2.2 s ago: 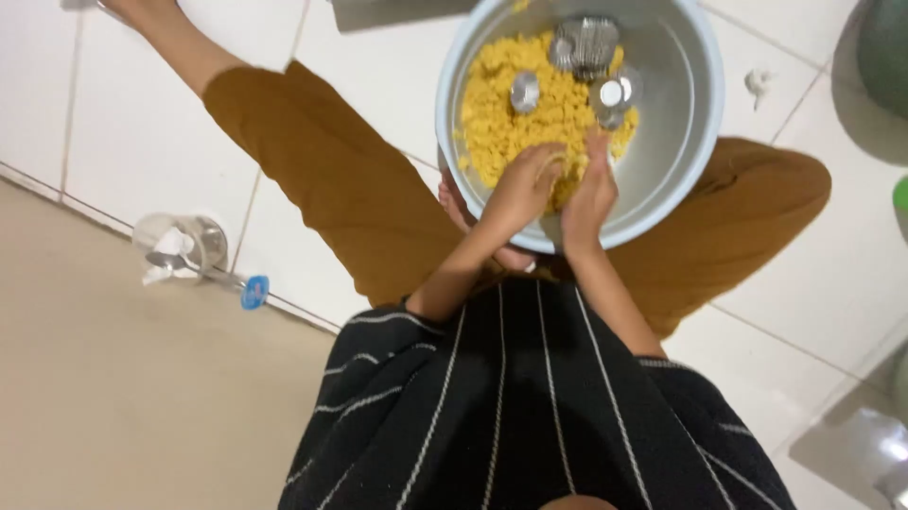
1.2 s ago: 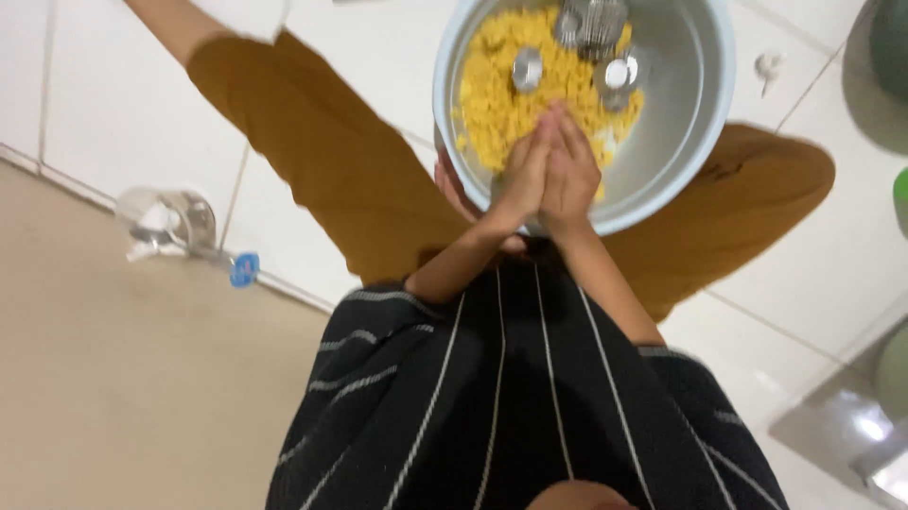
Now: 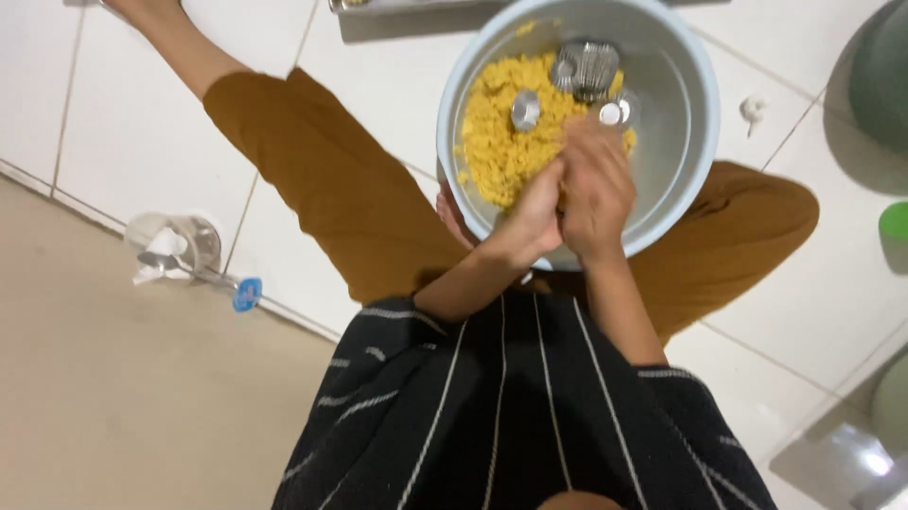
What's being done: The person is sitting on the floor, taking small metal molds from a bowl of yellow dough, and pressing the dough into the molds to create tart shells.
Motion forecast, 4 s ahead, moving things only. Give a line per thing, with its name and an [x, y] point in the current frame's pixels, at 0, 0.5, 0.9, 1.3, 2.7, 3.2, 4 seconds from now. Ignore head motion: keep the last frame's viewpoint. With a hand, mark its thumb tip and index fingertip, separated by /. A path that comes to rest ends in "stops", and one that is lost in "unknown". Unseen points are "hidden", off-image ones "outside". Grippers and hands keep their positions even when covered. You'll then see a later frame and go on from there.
fluted metal tart mold with dough: [560, 176] [564, 177] [572, 178] [588, 174] hidden hidden hidden
small fluted metal tart mold: [525, 109] [525, 109] [525, 109] [525, 109] [514, 134] [529, 175] [532, 180]
left hand: [568, 147]/[585, 169] [550, 136]/[570, 144] [554, 119]/[598, 129] [575, 125]/[605, 125] [504, 132]/[511, 117] [515, 168]/[527, 152] [527, 167]/[534, 161]
right hand: [571, 159]/[554, 138] [638, 171]/[614, 127] [619, 157]/[587, 118] [671, 156]/[578, 112] unknown

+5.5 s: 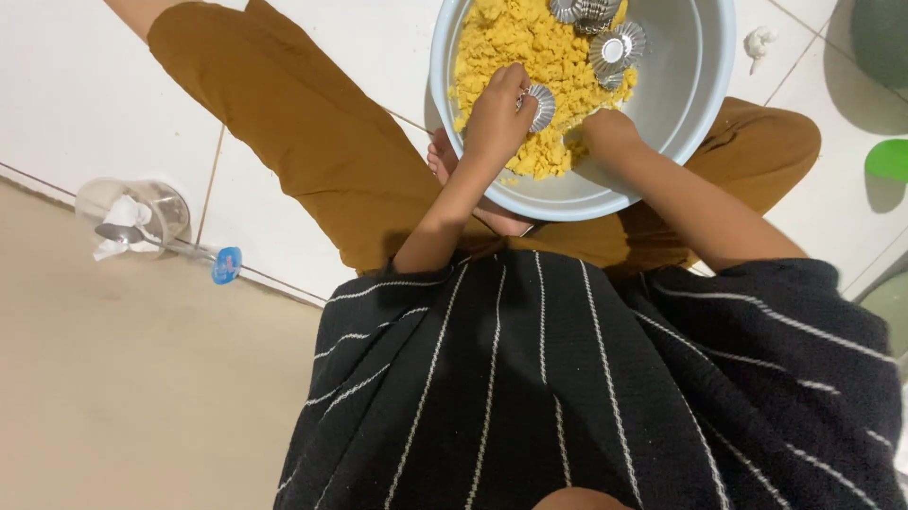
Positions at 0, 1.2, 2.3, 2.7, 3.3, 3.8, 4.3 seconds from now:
small fluted metal tart mold: [536, 108] [518, 96] [560, 97] [572, 104] [566, 110] [558, 119] [564, 118]
left hand: [526, 102]/[524, 91] [507, 67]/[524, 67] [579, 92]/[570, 73] [565, 107]/[557, 78] [574, 106]/[549, 102] [561, 108]/[540, 103] [558, 114]/[540, 100]
right hand: [585, 164]/[574, 147] [521, 190]/[537, 206] [568, 111]/[578, 87] [570, 107]/[574, 91] [561, 115]/[567, 104] [559, 120]/[559, 113] [555, 116]/[560, 110]

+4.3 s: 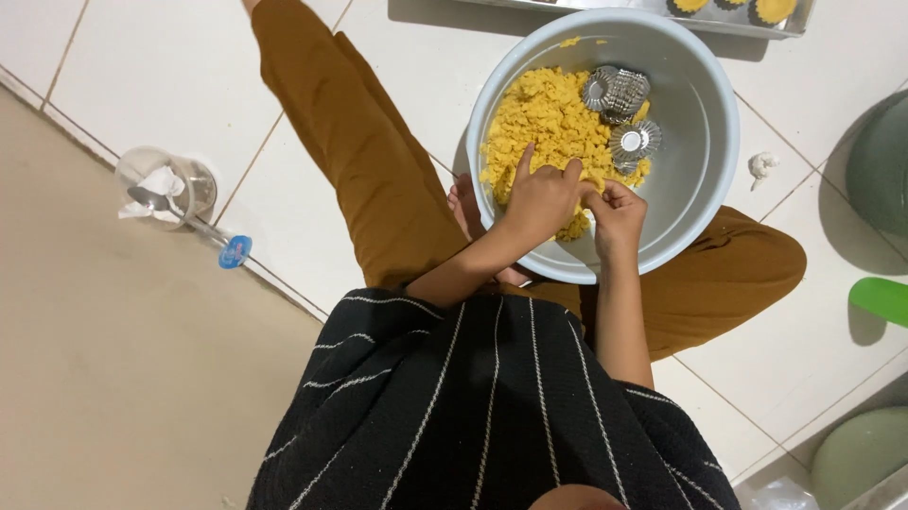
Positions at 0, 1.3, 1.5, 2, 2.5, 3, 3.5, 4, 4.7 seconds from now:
right hand: [580, 187]/[585, 183] [588, 192]/[609, 167] [590, 189]/[617, 158] [590, 192]/[619, 156] [583, 194]/[615, 158] [584, 193]/[614, 158] [582, 195]/[620, 158] [583, 197]/[624, 159] [576, 201]/[608, 161]

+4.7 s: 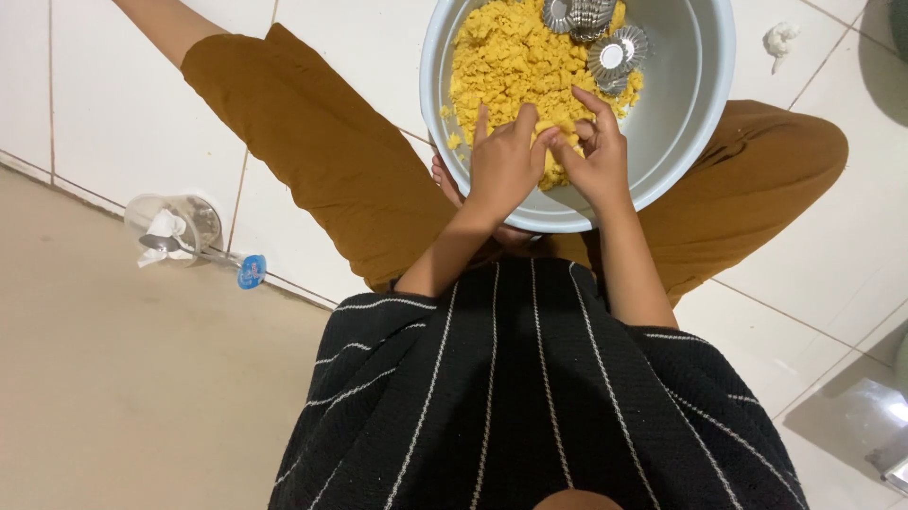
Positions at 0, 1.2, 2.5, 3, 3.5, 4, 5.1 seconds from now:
small fluted metal tart mold: [553, 139] hidden [544, 144] [528, 142] [527, 138] [527, 134] hidden
left hand: [548, 134]/[534, 124] [544, 150]/[544, 117] [545, 136]/[549, 115] [547, 137]/[557, 109] [538, 141]/[549, 115] [538, 135]/[540, 117] [527, 87]/[570, 81]
right hand: [552, 143]/[576, 90] [536, 136]/[543, 103] [567, 137]/[555, 114] [548, 123]/[556, 81] [537, 165]/[543, 102] [544, 141]/[538, 103] [570, 126]/[547, 111]

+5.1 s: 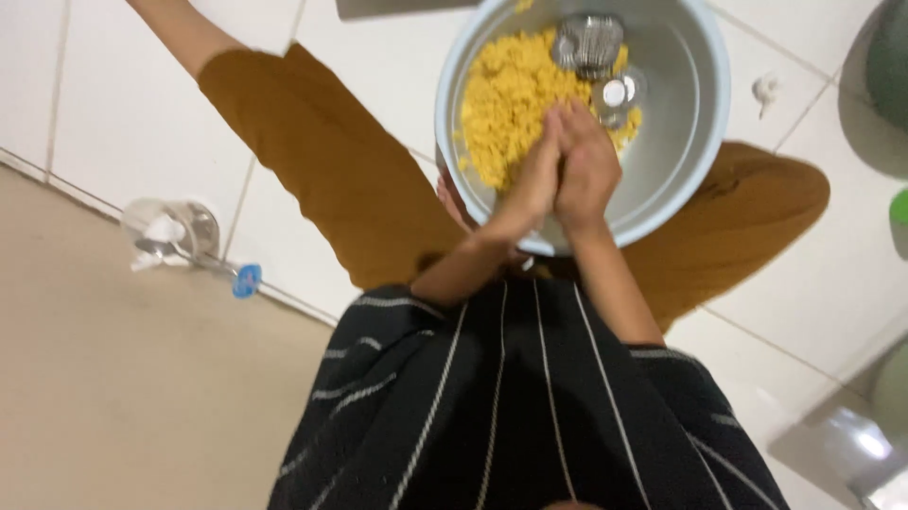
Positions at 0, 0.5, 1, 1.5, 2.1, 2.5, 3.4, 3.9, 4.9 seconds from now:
small fluted metal tart mold: hidden [565, 175] [582, 149] [567, 171] [579, 151] [568, 136] [556, 148] [541, 145] [570, 156]
left hand: [544, 114]/[582, 111] [550, 115]/[571, 127] [567, 124]/[592, 122] [553, 97]/[587, 125] [553, 84]/[596, 106] [555, 109]/[572, 103] [560, 144]/[575, 122] [557, 145]/[558, 121] [535, 103]/[575, 108]
right hand: [583, 153]/[561, 138] [611, 145]/[589, 104] [648, 143]/[588, 109] [624, 144]/[600, 88] [650, 145]/[576, 76] [646, 113]/[616, 51] [575, 138]/[581, 124] [581, 140]/[589, 126] [614, 115]/[562, 98]

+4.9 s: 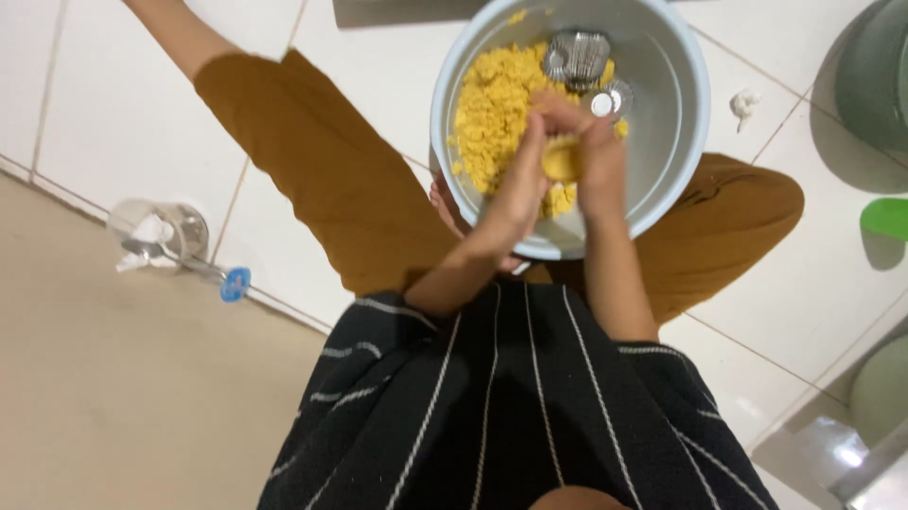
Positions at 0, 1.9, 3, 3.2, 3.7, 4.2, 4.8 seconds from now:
small fluted metal tart mold: [602, 103] hidden [528, 228] [530, 217] [520, 200] [520, 199] [526, 193]
lump of yellow dough: hidden hidden hidden hidden [554, 238] [559, 237] [573, 221]
left hand: [528, 108]/[566, 114] [607, 122]/[614, 110] [532, 214]/[545, 205] [535, 207]/[545, 191] [517, 196]/[525, 179] [515, 192]/[523, 180] [509, 188]/[518, 176]

